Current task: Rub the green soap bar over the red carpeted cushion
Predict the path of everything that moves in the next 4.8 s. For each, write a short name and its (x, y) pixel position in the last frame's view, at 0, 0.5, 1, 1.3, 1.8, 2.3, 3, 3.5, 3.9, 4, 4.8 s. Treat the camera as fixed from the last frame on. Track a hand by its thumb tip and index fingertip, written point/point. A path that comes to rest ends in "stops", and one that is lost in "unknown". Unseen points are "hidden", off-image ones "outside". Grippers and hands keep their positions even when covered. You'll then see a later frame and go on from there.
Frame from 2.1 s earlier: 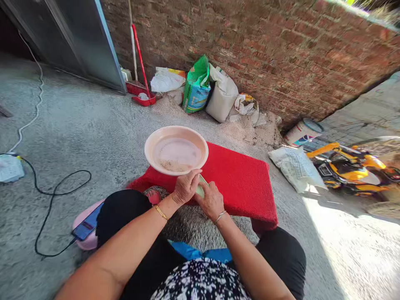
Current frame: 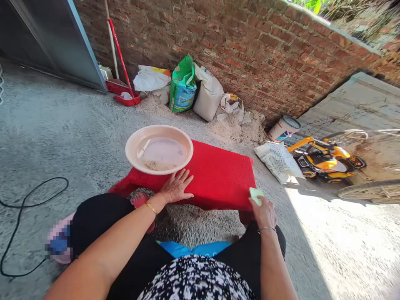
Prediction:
pale green soap bar: (256, 196) (251, 202) (217, 180) (210, 175) (230, 179) (221, 173) (239, 181) (238, 182) (240, 181) (240, 181) (191, 170)
left hand: (191, 195)/(192, 177) (191, 194)/(193, 177) (191, 195)/(193, 177) (192, 195)/(193, 177) (192, 196)/(192, 177) (192, 197)/(192, 178) (192, 197)/(191, 177) (195, 206)/(201, 190) (191, 195)/(197, 188) (191, 194)/(197, 188) (191, 189)/(193, 187)
right hand: (249, 197)/(255, 196) (246, 206)/(251, 202) (213, 186)/(217, 181) (206, 181)/(211, 176) (227, 182)/(232, 179) (218, 176)/(223, 173) (235, 183)/(240, 181) (235, 184)/(239, 182) (235, 184)/(240, 182) (235, 184)/(240, 182) (187, 173)/(193, 170)

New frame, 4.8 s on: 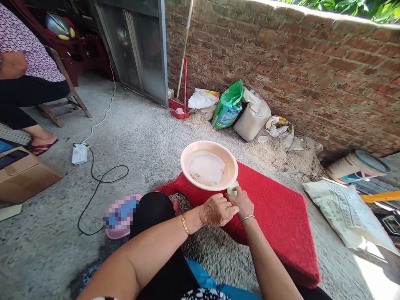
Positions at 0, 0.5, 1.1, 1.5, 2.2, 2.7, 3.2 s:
pale green soap bar: (233, 190) (285, 214) (248, 188) (298, 215) (280, 197) (267, 191) (270, 186)
left hand: (235, 213)/(236, 211) (232, 222)/(235, 206) (228, 224)/(236, 203) (229, 225)/(236, 203) (233, 227)/(244, 213) (233, 227)/(246, 218) (233, 227)/(245, 217)
right hand: (228, 193)/(234, 191) (276, 216)/(285, 219) (244, 194)/(249, 191) (289, 216)/(298, 219) (274, 201)/(280, 201) (262, 195)/(267, 194) (266, 190)/(271, 189)

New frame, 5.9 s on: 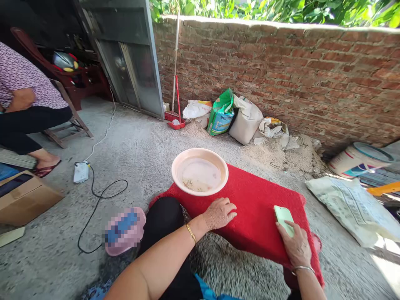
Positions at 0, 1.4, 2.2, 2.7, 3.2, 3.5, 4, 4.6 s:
pale green soap bar: (284, 219) (305, 200) (265, 186) (278, 197) (285, 205) (315, 225) (278, 208) (283, 227)
left hand: (235, 214)/(234, 209) (232, 209)/(233, 199) stops
right hand: (277, 224)/(283, 221) (295, 200)/(304, 201) (261, 191)/(266, 188) (272, 200)/(278, 200) (280, 211)/(285, 209) (304, 225)/(312, 227) (274, 215)/(279, 212) (282, 235)/(286, 232)

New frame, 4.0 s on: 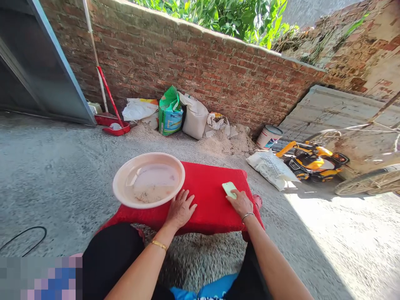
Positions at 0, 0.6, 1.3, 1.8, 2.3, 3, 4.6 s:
pale green soap bar: (230, 190) (236, 204) (189, 203) (221, 200) (184, 195) (195, 203) (223, 205)
right hand: (228, 197)/(232, 192) (236, 210)/(238, 206) (190, 212)/(192, 204) (217, 206)/(222, 202) (180, 195)/(182, 196) (195, 204)/(198, 203) (225, 206)/(227, 205)

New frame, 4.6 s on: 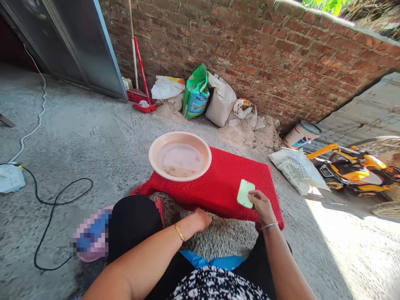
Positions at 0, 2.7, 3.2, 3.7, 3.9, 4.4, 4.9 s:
pale green soap bar: (246, 193) (223, 199) (293, 221) (248, 211) (282, 223) (262, 234) (238, 241)
left hand: (205, 225)/(208, 226) (201, 224)/(205, 222) (201, 223)/(204, 223) (204, 225)/(206, 224) (202, 222)/(204, 223) (202, 223)/(205, 222) (233, 232)/(226, 237)
right hand: (248, 195)/(249, 194) (227, 201)/(225, 200) (294, 222)/(294, 221) (251, 212)/(249, 211) (285, 223)/(284, 221) (270, 236)/(275, 225) (244, 241)/(241, 236)

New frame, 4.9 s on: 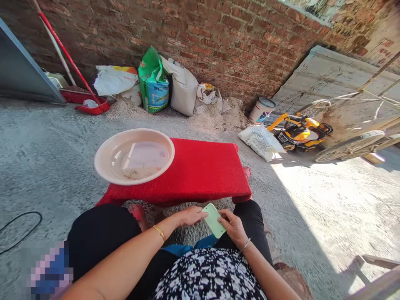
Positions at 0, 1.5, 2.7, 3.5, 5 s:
pale green soap bar: (214, 220) (244, 198) hidden (217, 177) (187, 161)
left hand: (208, 215)/(204, 221) (207, 219)/(211, 209) (197, 215)/(200, 216) (185, 191)/(183, 178) (193, 186)/(189, 172)
right hand: (219, 219)/(217, 215) (245, 199)/(245, 196) unknown

